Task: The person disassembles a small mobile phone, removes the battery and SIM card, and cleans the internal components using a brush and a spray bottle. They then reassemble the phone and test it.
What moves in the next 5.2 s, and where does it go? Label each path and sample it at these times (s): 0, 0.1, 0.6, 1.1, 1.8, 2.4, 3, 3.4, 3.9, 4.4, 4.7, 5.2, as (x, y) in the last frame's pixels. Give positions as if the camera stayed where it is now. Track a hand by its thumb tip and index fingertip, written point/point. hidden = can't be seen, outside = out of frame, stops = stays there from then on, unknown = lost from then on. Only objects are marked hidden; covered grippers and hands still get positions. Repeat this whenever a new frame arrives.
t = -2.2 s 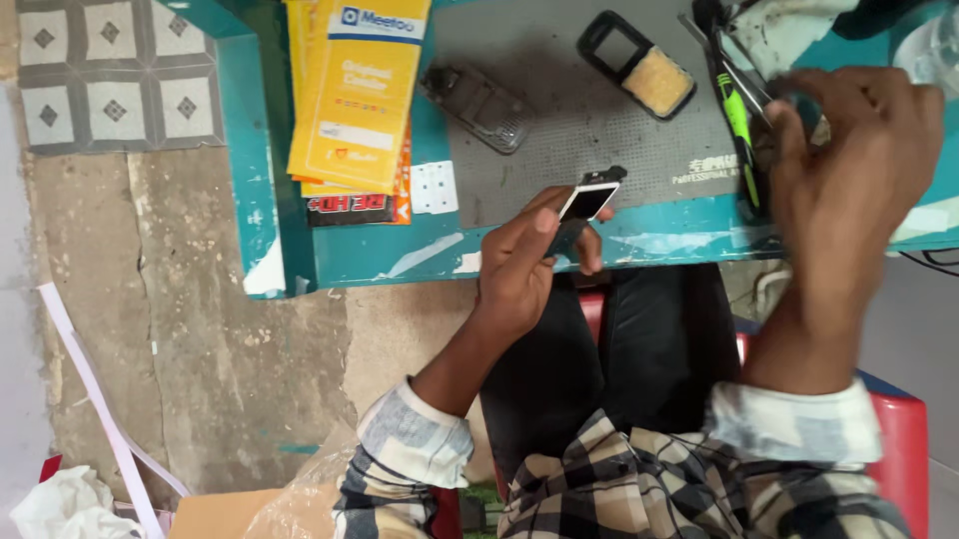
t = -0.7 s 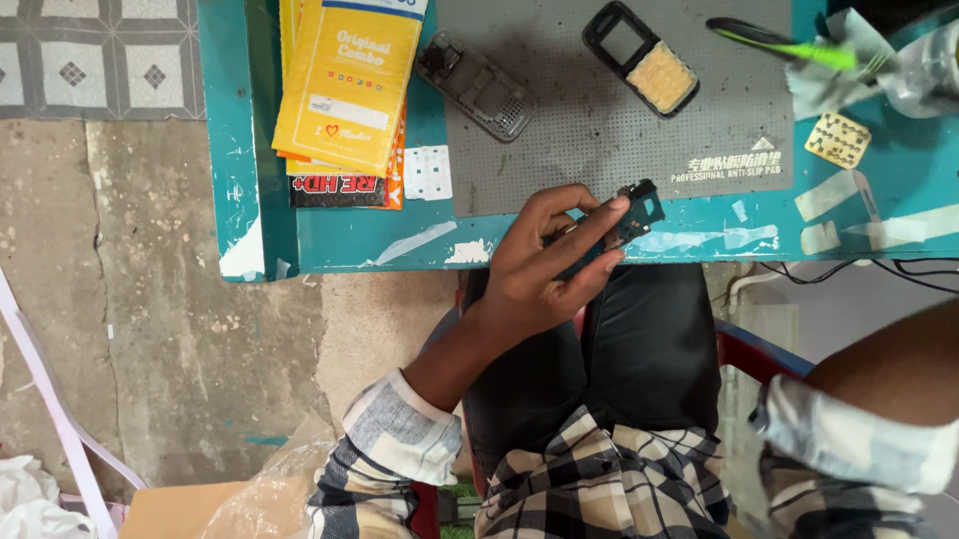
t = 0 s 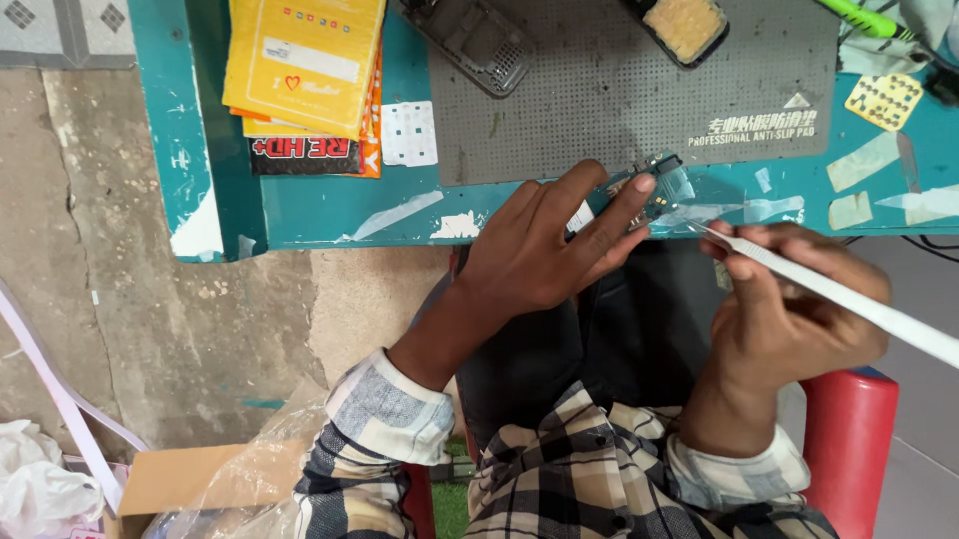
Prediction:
phone circuit board with screen: (629, 195) (631, 196) (634, 197) (634, 196) (632, 191) (629, 189) (630, 192) (629, 190) (628, 179) (618, 190) (640, 205) (617, 220)
metal tweezers: (839, 296) (834, 308) (813, 328) (793, 318) (807, 183) (804, 249) (798, 245) (794, 159) (823, 141) (794, 10) (789, 44) (789, 44)
left hand: (630, 228)/(642, 180) (630, 228)/(635, 184) (633, 226)/(642, 182) (631, 222)/(641, 181) (628, 219)/(636, 179) (629, 216)/(633, 178) (631, 220)/(635, 178) (619, 214)/(636, 175) (626, 214)/(631, 165) (628, 221)/(636, 171) (631, 242)/(637, 188) (577, 204)/(627, 216)
right hand: (746, 241)/(793, 251) (738, 242)/(792, 257) (727, 245)/(780, 268) (707, 233)/(759, 252) (713, 183)/(742, 168) (717, 194)/(753, 204) (704, 197)/(737, 204) (691, 168)/(720, 163) (764, 129)/(774, 111) (791, 69)/(814, 40) (692, 167)/(720, 119) (660, 206)/(665, 200)

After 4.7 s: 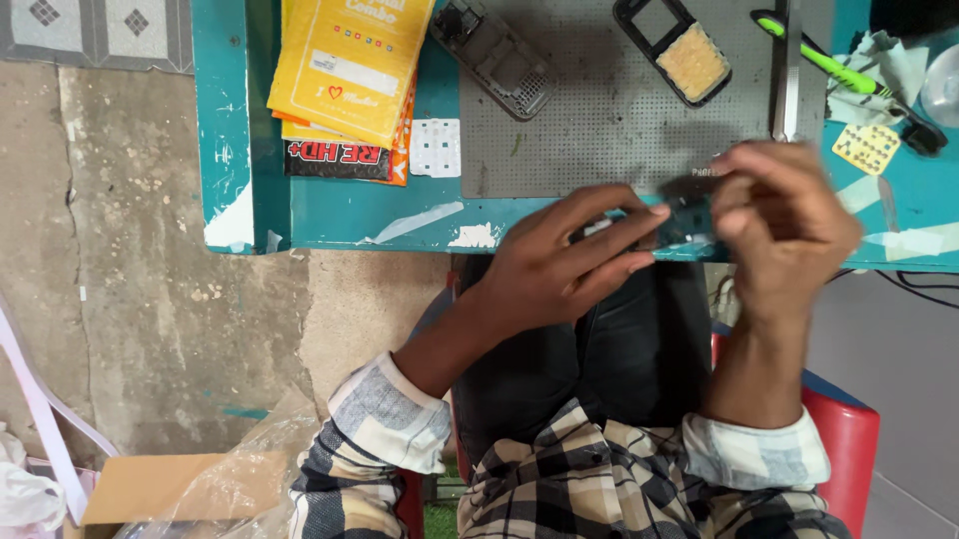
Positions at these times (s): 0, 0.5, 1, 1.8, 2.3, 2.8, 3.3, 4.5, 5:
phone circuit board with screen: (656, 228) (633, 241) (633, 244) (641, 246) (651, 248) (658, 224) (662, 229) (659, 242) (647, 226)
left hand: (646, 263)/(655, 212) (597, 224)/(643, 238) (601, 220)/(648, 234) (614, 220)/(657, 235) (619, 243)/(653, 242) (627, 232)/(652, 218) (641, 240)/(663, 215) (645, 258)/(662, 231) (631, 242)/(653, 220)
right hand: (707, 196)/(734, 153) (673, 231)/(678, 226) (674, 228)/(673, 223) (680, 225)/(674, 228) (686, 235)/(683, 238) (691, 234)/(719, 220) (664, 243)/(696, 215) (704, 250)/(695, 234) (795, 131)/(817, 113)

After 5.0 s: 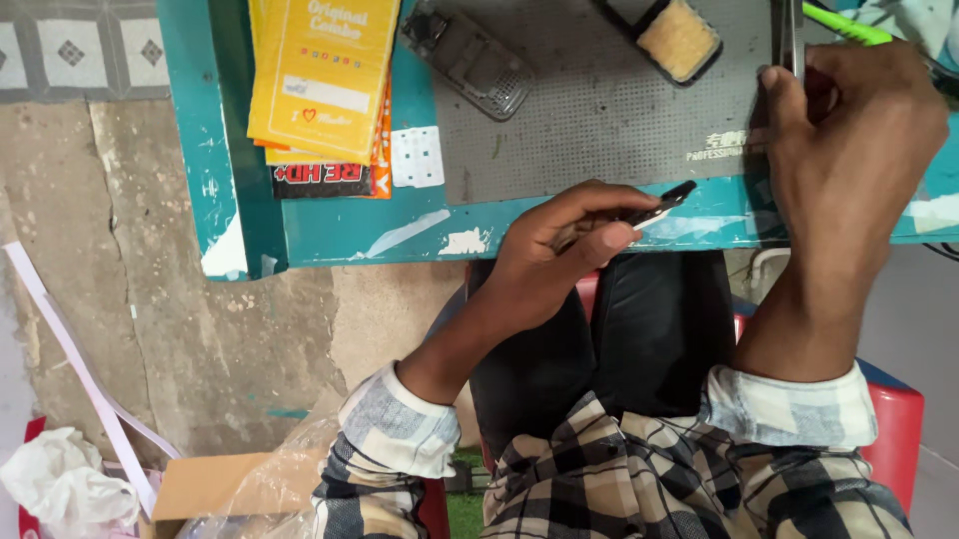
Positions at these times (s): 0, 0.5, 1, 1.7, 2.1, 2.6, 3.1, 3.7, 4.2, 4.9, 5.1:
phone circuit board with screen: (637, 219) (638, 213) (641, 214) (650, 212) (655, 213) (657, 208) (623, 187) (594, 173) (589, 176) (588, 184) (596, 185)
metal tweezers: (788, 52) (837, 252) (827, 308) (813, 353) (828, 326) (822, 319) (848, 109) (850, 19) (758, 11) stops
green and black toothbrush: (854, 28) (854, 28) (854, 28) (854, 28) (854, 28) (854, 28) (854, 28) (854, 28) outside (854, 207) (803, 239)
left hand: (620, 237)/(643, 212) (627, 232)/(647, 204) (648, 238)/(657, 204) (661, 244)/(661, 192) (668, 242)/(666, 190) (668, 236)/(659, 195) (594, 190)/(630, 162) (552, 162)/(609, 152) (546, 161)/(603, 156) (551, 163)/(603, 161) (559, 163)/(608, 153)
right hand: (793, 103)/(814, 83) (794, 246)/(854, 238) (748, 244)/(847, 282) (720, 247)/(800, 269) (731, 248)/(797, 254) (732, 237)/(791, 246) (826, 111)/(858, 79) (838, 50)/outside (891, 52)/(884, 4) (877, 244)/(843, 231) (798, 253)/(825, 224)

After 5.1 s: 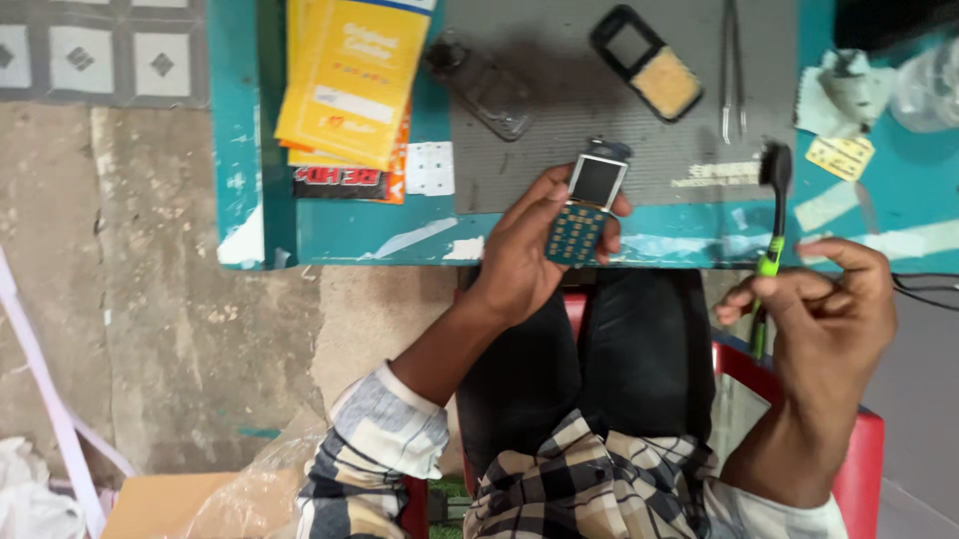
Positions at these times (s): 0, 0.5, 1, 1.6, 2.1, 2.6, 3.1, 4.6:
green and black toothbrush: (770, 258) (714, 207) (683, 226) (796, 146) (776, 96) stops
pale green cleaning cloth: (844, 94) (844, 94) (844, 94) (844, 94) (844, 94) (844, 94) (828, 84) (606, 125)
left hand: (554, 183)/(599, 177) (561, 182)/(606, 169) (561, 181)/(610, 171) (561, 182)/(612, 174) (562, 186)/(609, 178) (560, 182)/(610, 174) (559, 180)/(599, 178) (538, 150)/(595, 154)
right hand: (768, 277)/(791, 252) (709, 198)/(711, 189) (676, 220)/(675, 203) (801, 160)/(807, 119) (610, 201)/(628, 143) (654, 161)/(645, 148) (840, 123)/(883, 84) (618, 190)/(590, 153)

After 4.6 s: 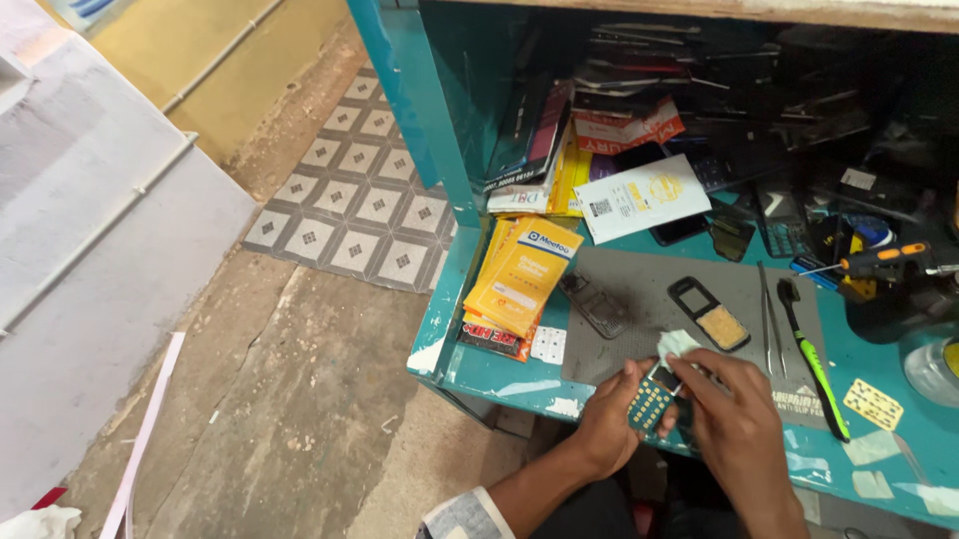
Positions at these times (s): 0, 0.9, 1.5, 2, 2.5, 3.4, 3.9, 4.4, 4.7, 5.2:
pale green cleaning cloth: (679, 350) (653, 354) (657, 357) (675, 360) (678, 366) (666, 360) (669, 357) (674, 359) stops
left hand: (625, 359)/(670, 373) (614, 353)/(664, 371) (613, 349)/(666, 377) (626, 361)/(671, 388) (626, 368)/(673, 395) (621, 346)/(678, 355) (626, 347)/(671, 367) (626, 350)/(674, 360) stops
right hand: (688, 403)/(666, 367) (665, 410)/(648, 372) (680, 404)/(658, 373) (691, 398)/(676, 375) (696, 407)/(677, 383) (693, 399)/(662, 373) (683, 392)/(666, 373) (681, 392)/(673, 370) (687, 395)/(677, 371) (692, 392)/(682, 370)

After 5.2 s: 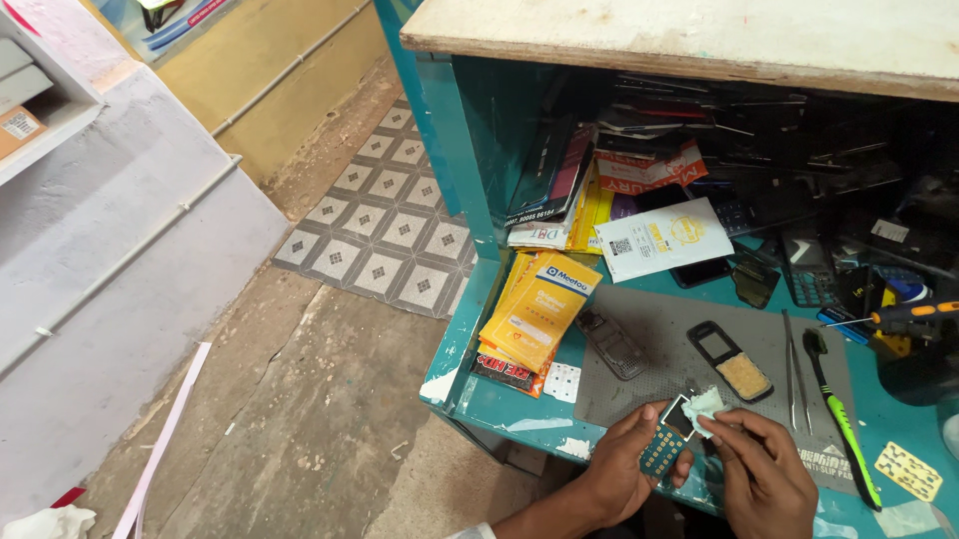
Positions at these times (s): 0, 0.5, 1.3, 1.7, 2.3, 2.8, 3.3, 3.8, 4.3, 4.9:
pale green cleaning cloth: (703, 407) (708, 408) (713, 408) (720, 420) (718, 421) (717, 415) stops
right hand: (717, 444)/(706, 420) (725, 443)/(713, 420) (728, 439)/(720, 417) (738, 452)/(730, 429) (736, 450)/(728, 430) (732, 444)/(724, 426) stops

